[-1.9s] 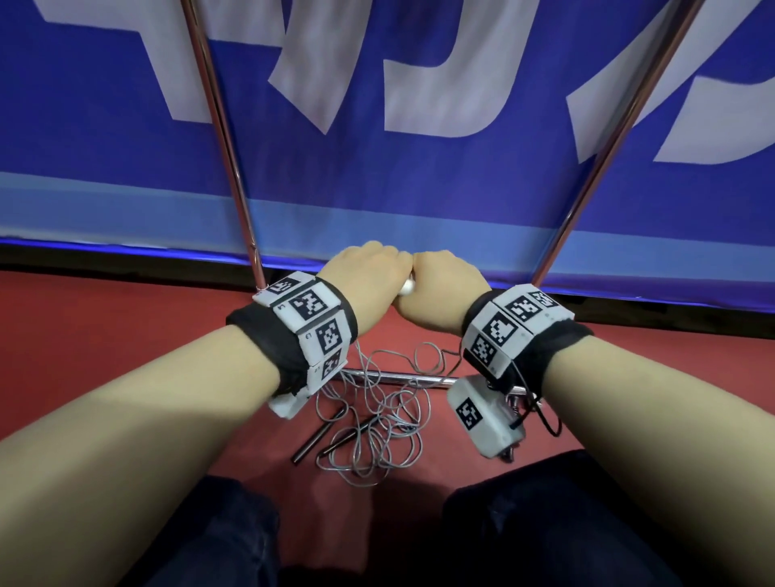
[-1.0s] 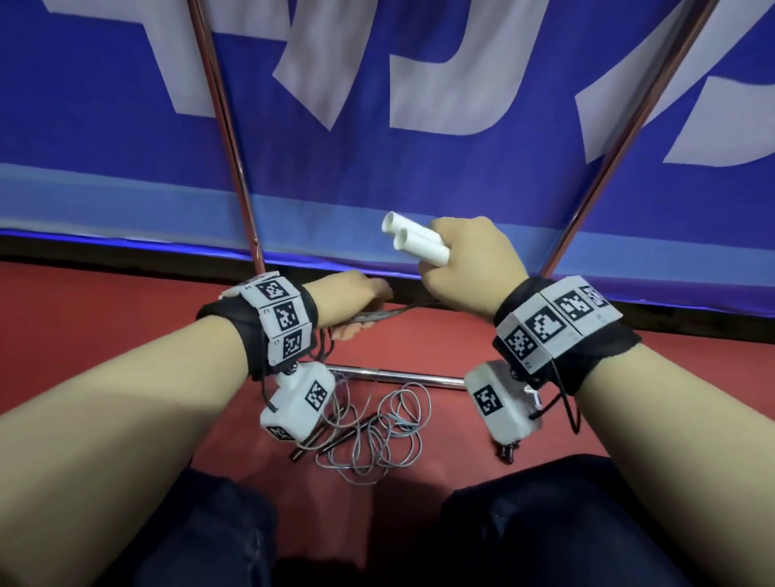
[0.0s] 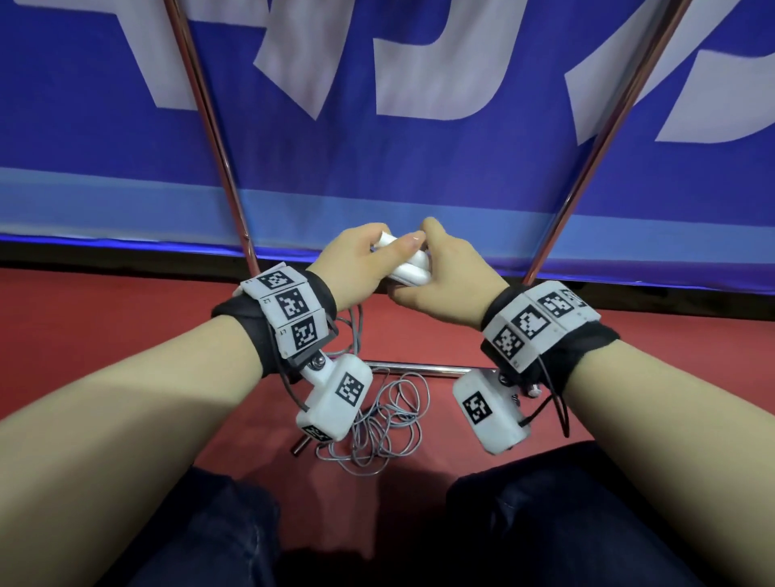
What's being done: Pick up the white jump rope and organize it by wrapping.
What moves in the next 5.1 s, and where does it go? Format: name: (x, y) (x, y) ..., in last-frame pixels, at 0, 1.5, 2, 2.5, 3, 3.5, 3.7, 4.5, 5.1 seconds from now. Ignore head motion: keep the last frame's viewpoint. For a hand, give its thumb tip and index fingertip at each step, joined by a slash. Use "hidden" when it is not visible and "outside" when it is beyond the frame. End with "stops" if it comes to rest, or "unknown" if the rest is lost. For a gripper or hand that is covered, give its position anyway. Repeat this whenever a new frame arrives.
white-handled jump rope with gray cord: (411, 264) (422, 286) (417, 283) (425, 288) (430, 289) (436, 274) (453, 266) (415, 349) (446, 286)
left hand: (421, 235)/(392, 262) (426, 260)/(382, 294) (420, 239)/(407, 281) (436, 244)/(404, 312) (424, 299)/(386, 306) (415, 261)/(414, 281) (439, 263)/(436, 304) (401, 295)/(402, 299) (440, 295)/(423, 318)
right hand: (390, 288)/(413, 258) (439, 284)/(442, 281) (418, 294)/(414, 279) (439, 293)/(441, 290) (454, 298)/(456, 294) (453, 284)/(459, 285) (456, 282)/(473, 288) (432, 348)/(446, 346) (457, 300)/(467, 300)

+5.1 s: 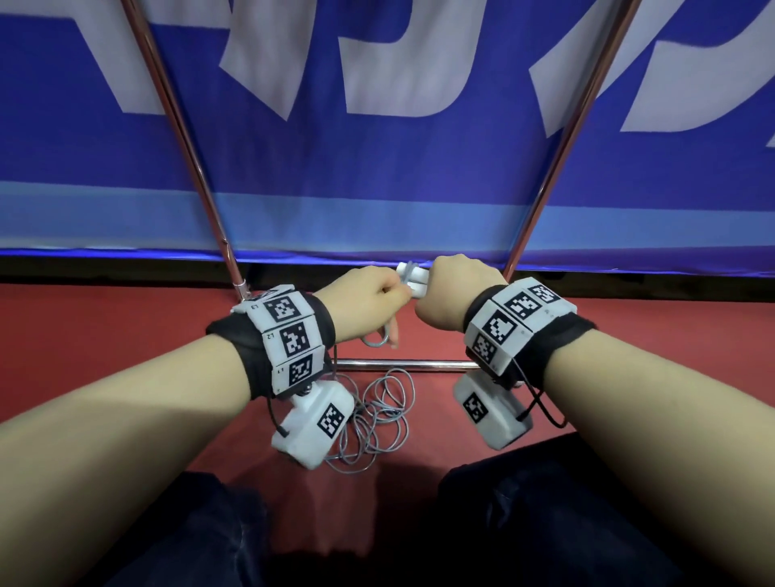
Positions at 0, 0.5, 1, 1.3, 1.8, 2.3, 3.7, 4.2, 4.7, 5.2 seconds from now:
white-handled jump rope with gray cord: (418, 281) (444, 251) (441, 245) (408, 295) (407, 356) (414, 284) (437, 242) (429, 249) (425, 249) (399, 238)
left hand: (411, 290)/(396, 313) (418, 288)/(401, 312) (410, 267)/(410, 294) (378, 304)/(380, 313) (396, 318)/(373, 324) (401, 301)/(387, 306) (433, 240)/(411, 270) (450, 244)/(430, 240) (433, 223)/(405, 248) (402, 198)/(377, 242)
right hand: (430, 294)/(438, 294) (450, 272)/(459, 274) (444, 268)/(451, 271) (415, 334)/(423, 319) (420, 354)/(438, 355) (422, 290)/(425, 259) (419, 271)/(418, 272) (401, 299)/(424, 284) (396, 292)/(408, 292) (400, 249)/(419, 251)

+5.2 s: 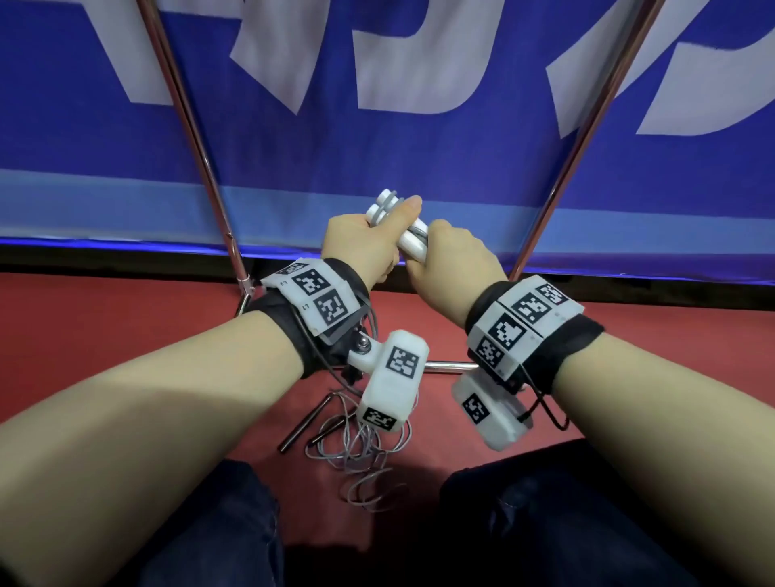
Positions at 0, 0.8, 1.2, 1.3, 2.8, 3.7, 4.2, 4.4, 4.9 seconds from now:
white-handled jump rope with gray cord: (412, 238) (448, 220) (450, 224) (450, 221) (449, 215) (422, 220) (415, 212) (418, 204) (427, 201)
left hand: (417, 198)/(390, 242) (433, 212)/(427, 245) (422, 212)/(413, 260) (427, 206)/(403, 248) (422, 211)/(425, 241) (406, 202)/(374, 246) (412, 202)/(386, 256) (415, 196)/(393, 234) (420, 186)/(394, 212)
right hand: (412, 249)/(431, 252) (413, 257)/(436, 261) (424, 263)/(440, 275) (431, 264)/(447, 267) (420, 250)/(454, 263) (406, 252)/(420, 246) (414, 226)/(433, 234) (397, 236)/(419, 242) (415, 269)/(407, 255)

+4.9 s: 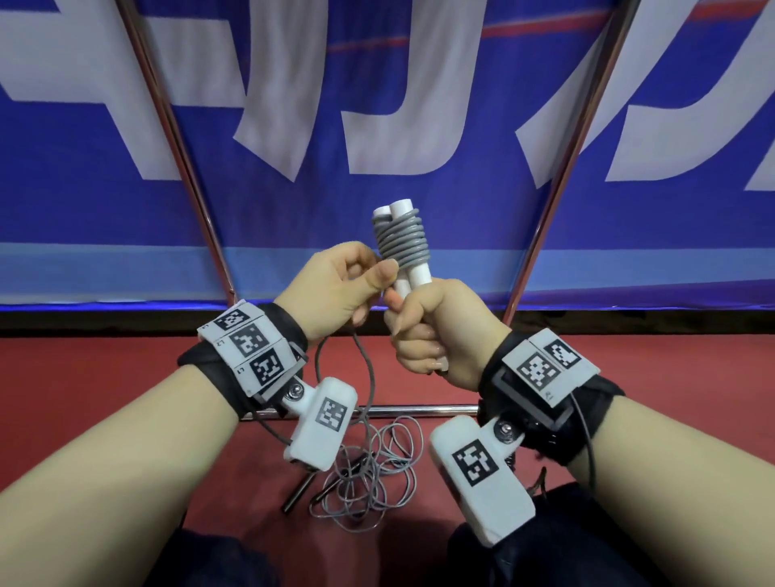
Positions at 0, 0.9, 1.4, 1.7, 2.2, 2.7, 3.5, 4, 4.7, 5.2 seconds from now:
white-handled jump rope with gray cord: (412, 265) (394, 262) (415, 263) (414, 259) (410, 258) (382, 256) (405, 258) (397, 259) (385, 264) (403, 260)
left hand: (405, 252)/(384, 274) (400, 247)/(369, 291) (396, 258)/(391, 277) (411, 245)/(388, 268) (409, 250)/(391, 285) (388, 248)/(363, 298) (388, 261)/(390, 278) (388, 236)/(386, 267) (392, 254)/(371, 271) (406, 266)/(377, 257)
right hand: (404, 329)/(396, 316) (395, 285)/(416, 288) (397, 314)/(422, 294) (407, 318)/(410, 293) (406, 313)/(387, 301) (386, 292)/(405, 279) (399, 266)/(402, 290) (406, 246)/(374, 290) (390, 310)/(406, 302) (398, 291)/(404, 298)

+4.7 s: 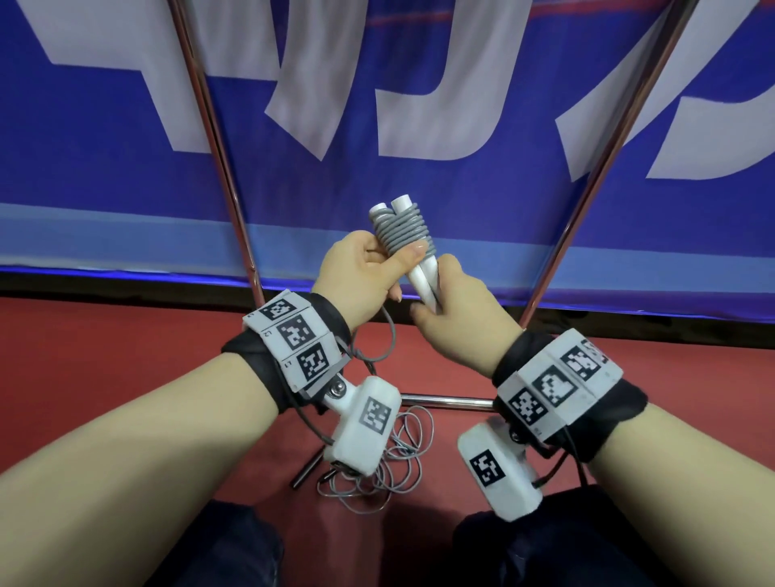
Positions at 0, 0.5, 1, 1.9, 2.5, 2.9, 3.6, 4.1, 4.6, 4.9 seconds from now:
white-handled jump rope with gray cord: (414, 248) (434, 245) (459, 224) (444, 226) (437, 230) (417, 234) (443, 243) (438, 249) (411, 238) (419, 237)
left hand: (423, 238)/(398, 254) (438, 251)/(407, 240) (439, 238)/(427, 272) (437, 225)/(430, 270) (430, 219)/(396, 257) (433, 230)/(404, 280) (428, 248)/(419, 269) (437, 233)/(421, 268) (428, 235)/(390, 270) (437, 249)/(413, 271)
right hand: (415, 296)/(432, 288) (425, 277)/(431, 285) (444, 293)/(449, 269) (446, 220)/(415, 268) (463, 192)/(410, 268) (412, 282)/(428, 271) (427, 278)/(440, 276) (430, 290)/(419, 293) (418, 268)/(436, 267) (427, 262)/(449, 263)

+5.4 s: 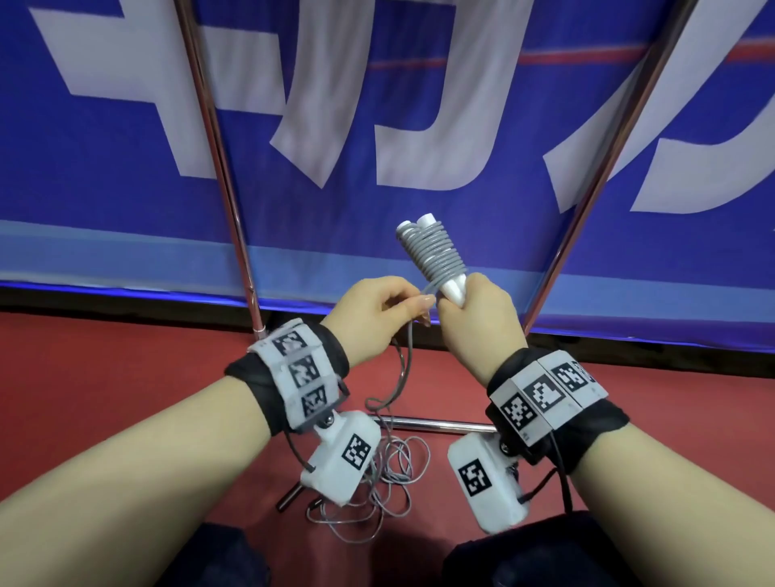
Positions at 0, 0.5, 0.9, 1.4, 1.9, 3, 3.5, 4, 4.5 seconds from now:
white-handled jump rope with gray cord: (443, 270) (436, 266) (421, 268) (406, 269) (412, 264) (430, 270) (420, 275) (391, 268) (384, 263)
left hand: (428, 296)/(423, 315) (434, 268)/(421, 288) (437, 281)/(435, 286) (418, 263)/(395, 296) (433, 280)/(397, 306) (430, 291)/(417, 304) (444, 292)/(432, 297) (418, 269)/(403, 270) (414, 263)/(395, 276)
right hand: (444, 289)/(454, 301) (425, 300)/(442, 306) (415, 328)/(436, 327) (418, 260)/(390, 302) (424, 251)/(421, 299) (432, 251)/(434, 306) (435, 249)/(422, 299) (411, 273)/(399, 307) (396, 292)/(405, 297)

